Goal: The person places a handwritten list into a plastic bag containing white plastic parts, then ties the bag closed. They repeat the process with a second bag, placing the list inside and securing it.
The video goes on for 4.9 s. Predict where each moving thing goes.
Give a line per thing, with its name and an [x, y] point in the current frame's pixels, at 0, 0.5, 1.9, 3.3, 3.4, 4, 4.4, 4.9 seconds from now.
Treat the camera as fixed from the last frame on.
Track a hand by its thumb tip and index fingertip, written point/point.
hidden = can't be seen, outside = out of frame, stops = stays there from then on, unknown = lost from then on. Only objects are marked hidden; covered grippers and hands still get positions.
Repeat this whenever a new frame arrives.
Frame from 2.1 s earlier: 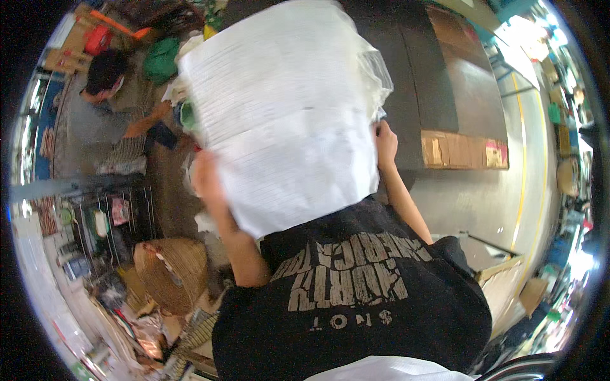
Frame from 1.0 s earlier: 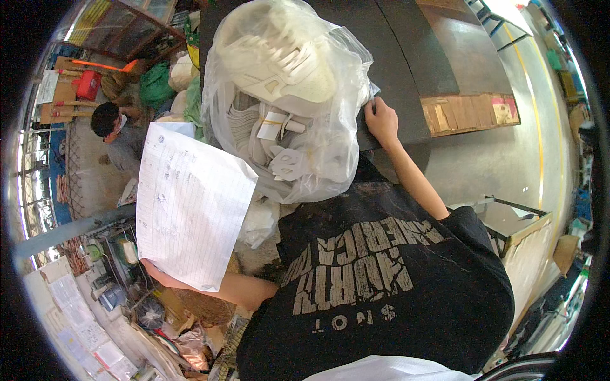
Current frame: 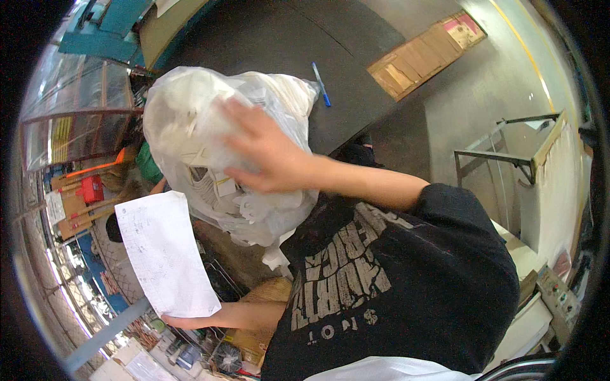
large handwritten list on lined paper: [166, 255] [162, 260] [224, 183] [253, 137] [248, 133] [251, 188] [263, 182] [241, 201]
clear plastic bag of white shoe parts: [229, 152] [235, 151] [311, 165] [244, 180] [243, 182] [243, 169] [239, 172] [239, 172]
small white cards: hidden hidden hidden [255, 269] [256, 267] [247, 274] [267, 263] [259, 236]
left hand: [161, 314]/[156, 299] [158, 312]/[156, 299] [283, 294]/[271, 285] [236, 243]/[226, 238] [238, 242]/[228, 236] [221, 250]/[217, 244] [219, 239]/[244, 240] [227, 242]/[231, 229]
right hand: [237, 167]/[223, 140] [264, 232]/[261, 225] [292, 150]/[280, 165] [280, 160]/[279, 149] [275, 162]/[276, 151] [287, 171]/[270, 127] [287, 145]/[272, 139] [293, 230]/[255, 226]

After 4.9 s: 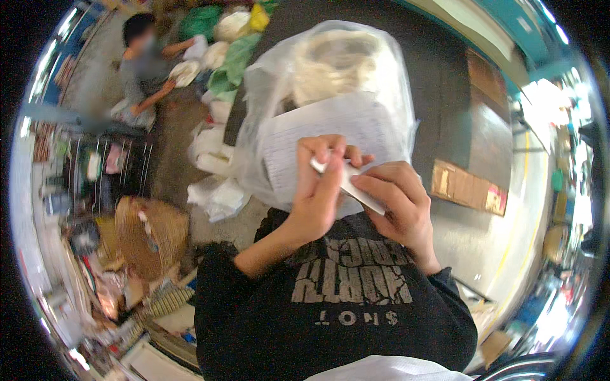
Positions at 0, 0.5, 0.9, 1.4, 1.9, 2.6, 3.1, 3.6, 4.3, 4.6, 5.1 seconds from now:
large handwritten list on lined paper: [334, 129] [334, 129] [334, 129] [349, 142] [401, 118] [398, 77] [333, 112] [330, 115] [366, 120] [357, 127] [351, 140]
clear plastic bag of white shoe parts: [329, 114] [321, 118] [314, 120] [321, 122] [338, 107] [340, 106] [346, 120] [344, 122] [350, 124] [344, 126] [359, 122]
small white cards: [347, 185] [447, 147] [434, 153] stops
left hand: [333, 162]/[335, 155] [237, 137]/[224, 127] [248, 149]/[237, 140] [228, 152]/[233, 175] [191, 116]/[198, 153] [398, 165]/[434, 139] [386, 161]/[410, 145] [378, 158]/[398, 145] [287, 107]/[317, 66] [224, 117]/[218, 95] [310, 127]/[345, 96]
right hand: [360, 206]/[360, 175] [438, 160]/[446, 153] [419, 159]/[422, 157] [411, 177]/[399, 185] [497, 128]/[467, 106] [485, 120]/[463, 139] [485, 120]/[492, 104] [446, 71]/[447, 74] [451, 132]/[469, 92] [471, 122]/[467, 123] [433, 129]/[427, 91]

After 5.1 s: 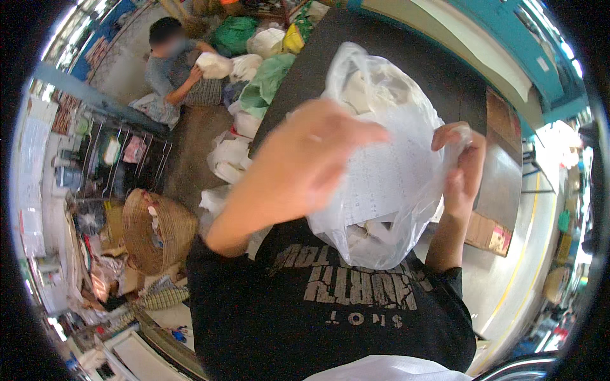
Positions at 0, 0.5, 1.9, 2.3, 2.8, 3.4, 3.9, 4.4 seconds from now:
large handwritten list on lined paper: [376, 176] [349, 211] hidden hidden hidden hidden hidden hidden
clear plastic bag of white shoe parts: [381, 157] [362, 159] [363, 164] [364, 161] [363, 160] [367, 159] [372, 159] [372, 154]
left hand: [344, 160]/[379, 139] [383, 172]/[405, 142] [388, 160]/[414, 112] [382, 148]/[404, 101] [378, 152]/[392, 98] [370, 148]/[380, 115] [379, 127]/[370, 130] [371, 102]/[367, 113]
right hand: [448, 173]/[446, 139] [402, 167]/[410, 158] [405, 139]/[405, 129] [377, 158]/[378, 143] [390, 127]/[379, 137] [383, 154]/[385, 141] [382, 153]/[393, 154] [394, 169]/[400, 170]

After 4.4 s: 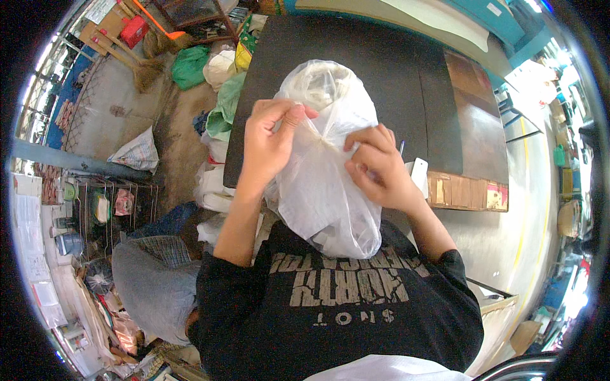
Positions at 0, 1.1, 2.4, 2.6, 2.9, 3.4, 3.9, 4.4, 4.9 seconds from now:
clear plastic bag of white shoe parts: [322, 157] [335, 164] [317, 166] [326, 163] [334, 144] [330, 149] [327, 165] [321, 165] [316, 167]
left hand: [305, 107]/[308, 117] [294, 147]/[285, 160] [325, 139]/[331, 126] [339, 146]/[333, 128] [345, 130]/[330, 112] [340, 151]/[337, 129] [335, 151]/[332, 140] [330, 152]/[328, 136] [333, 153]/[327, 143]
right hand: [348, 165]/[355, 165] [365, 158]/[371, 164] [358, 149]/[335, 131] [358, 134]/[354, 114] [365, 120]/[367, 116] [362, 128]/[360, 125] [357, 138]/[349, 142] [366, 145]/[344, 142] [362, 150]/[344, 149]

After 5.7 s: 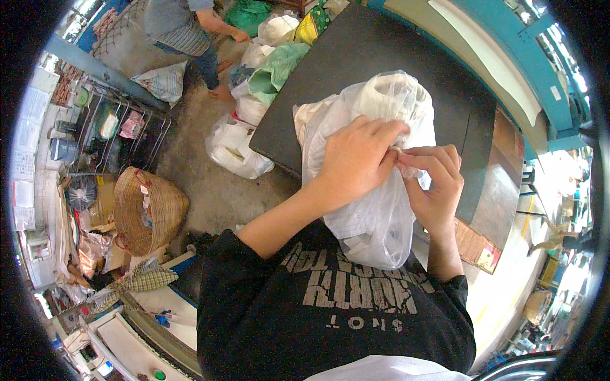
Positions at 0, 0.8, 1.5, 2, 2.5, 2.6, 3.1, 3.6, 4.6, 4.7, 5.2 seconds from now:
clear plastic bag of white shoe parts: [367, 170] [378, 166] [362, 161] [381, 114] [388, 86] [388, 93] [406, 87] stops
left hand: [390, 156]/[396, 141] [392, 135]/[380, 132] [283, 169]/[294, 163] [317, 141]/[331, 129] [341, 134]/[331, 128] [318, 161]/[313, 152] [267, 260]/[263, 258] [261, 270]/[252, 271] [249, 257]/[258, 262] [251, 258]/[259, 263] [271, 261]/[278, 265]
right hand: [407, 169]/[406, 161] [415, 180]/[406, 175] [381, 210]/[396, 188] [417, 134]/[408, 123] [435, 109]/[427, 105] [436, 131]/[429, 125] [323, 159]/[318, 158] [316, 136]/[322, 129] [319, 138]/[327, 132] [318, 138]/[326, 133] [261, 186]/[255, 179]

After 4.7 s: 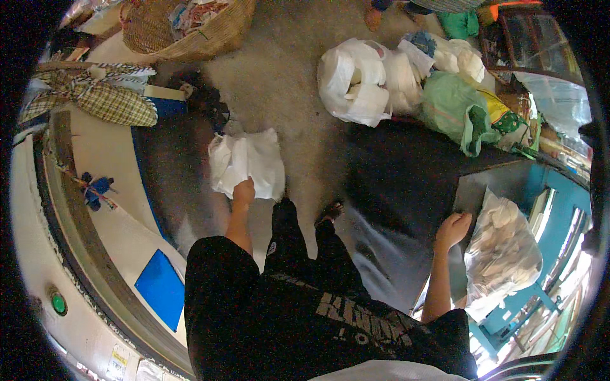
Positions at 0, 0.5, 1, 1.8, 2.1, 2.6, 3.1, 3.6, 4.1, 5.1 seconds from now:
plastic bag of stacked white foam parts: [247, 165] [265, 177] [281, 205] [275, 230] [325, 284] outside [503, 336] [506, 323] [519, 336] [519, 336]
white and beige sneaker upper: [223, 158] [247, 164] [270, 180] [268, 184] [312, 206] [510, 337] [501, 323] [501, 317] [508, 315] [503, 325]
small creased handwritten list: hidden hidden hidden hidden hidden outside [501, 341] [503, 329] [513, 341] [545, 321]
left hand: [252, 178]/[251, 187] [281, 212]/[278, 218] [291, 267]/[280, 272] [280, 301]/[261, 300] [317, 365]/[288, 362] outside [484, 363]/[495, 353] [535, 257]/[541, 254] [542, 304]/[542, 316] [558, 302]/[568, 298]
right hand: [458, 214]/[461, 215] [395, 181]/[399, 170] [280, 158]/[280, 146] [295, 179]/[293, 174] [373, 222]/[361, 202] [498, 357]/[518, 338] [482, 339]/[491, 327] [483, 336]/[488, 330] [492, 326]/[497, 324] [487, 340]/[495, 328]

